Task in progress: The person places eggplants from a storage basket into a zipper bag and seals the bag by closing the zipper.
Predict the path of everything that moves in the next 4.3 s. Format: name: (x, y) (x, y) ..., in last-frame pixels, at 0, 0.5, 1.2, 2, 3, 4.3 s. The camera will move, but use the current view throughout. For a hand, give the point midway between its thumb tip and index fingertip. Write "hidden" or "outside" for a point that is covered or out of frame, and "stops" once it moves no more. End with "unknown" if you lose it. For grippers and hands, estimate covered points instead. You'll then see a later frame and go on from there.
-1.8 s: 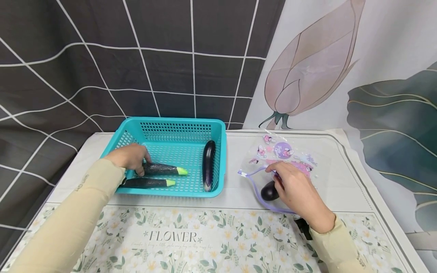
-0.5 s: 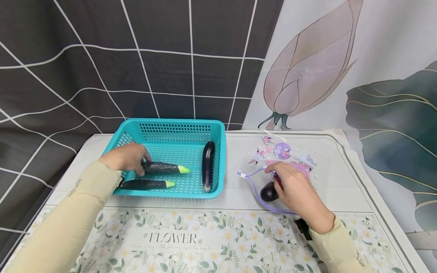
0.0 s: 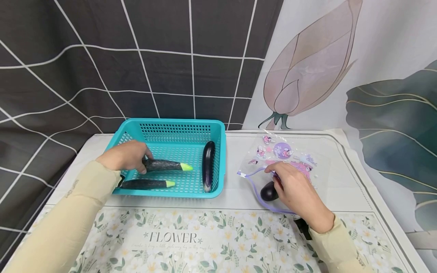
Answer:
dark eggplant with green stem: (164, 165) (168, 166) (175, 164) (186, 165) (202, 169) (226, 182)
left hand: (150, 168) (154, 168) (160, 169) (170, 172) (186, 175) (213, 185)

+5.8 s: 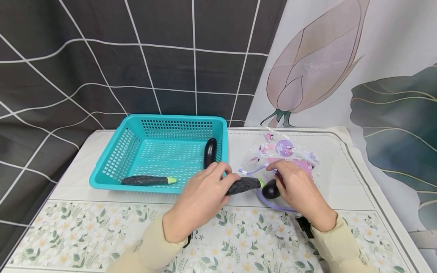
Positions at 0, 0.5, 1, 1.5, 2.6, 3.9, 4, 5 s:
dark eggplant with green stem: (244, 184) (250, 183) (255, 181) (257, 179) (262, 178) (266, 178) stops
left hand: (237, 187) (240, 185) (243, 180) (244, 180) (250, 183) (257, 182) (257, 182) (262, 182)

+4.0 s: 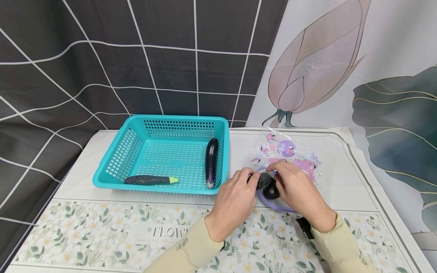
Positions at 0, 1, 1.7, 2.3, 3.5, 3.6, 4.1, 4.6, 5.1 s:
left hand: (258, 182) (263, 182) (265, 182) (267, 182) (266, 183) (268, 186) (256, 188) (242, 184) (217, 174)

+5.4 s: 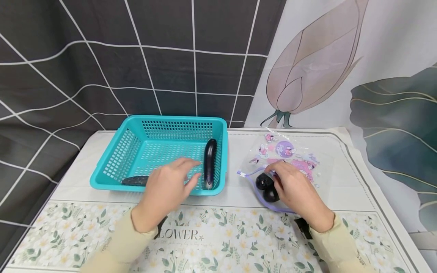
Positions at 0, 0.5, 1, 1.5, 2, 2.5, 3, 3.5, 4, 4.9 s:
dark eggplant with green stem: (142, 181) (142, 181) (142, 181) (142, 181) (142, 181) (142, 181) (149, 179) (150, 180) (150, 179) (151, 175)
left hand: (202, 170) (186, 171) (167, 169) (156, 167) (151, 169) (148, 177) (146, 181) (141, 182) stops

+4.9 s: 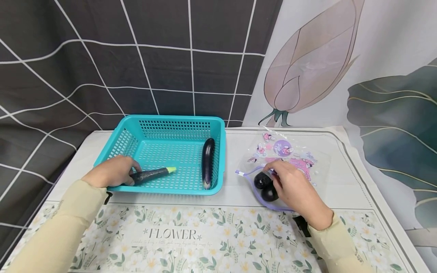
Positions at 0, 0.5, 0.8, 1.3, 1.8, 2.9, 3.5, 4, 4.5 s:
dark eggplant with green stem: (148, 175) (151, 172) (152, 170) (157, 168) (163, 169) (177, 174) (187, 178) (194, 184) (205, 189)
left hand: (138, 180) (140, 177) (141, 175) (145, 173) (151, 173) (165, 177) (173, 182) (182, 187) (191, 192)

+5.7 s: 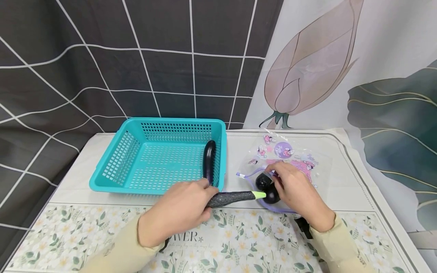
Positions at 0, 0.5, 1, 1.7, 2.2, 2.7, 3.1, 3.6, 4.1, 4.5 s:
dark eggplant with green stem: (229, 197) (239, 201) (246, 200) (256, 201) (263, 201) (268, 200) (271, 201) (273, 201) stops
left hand: (215, 203) (225, 207) (232, 208) (241, 209) (248, 209) (254, 208) (258, 208) (263, 206) stops

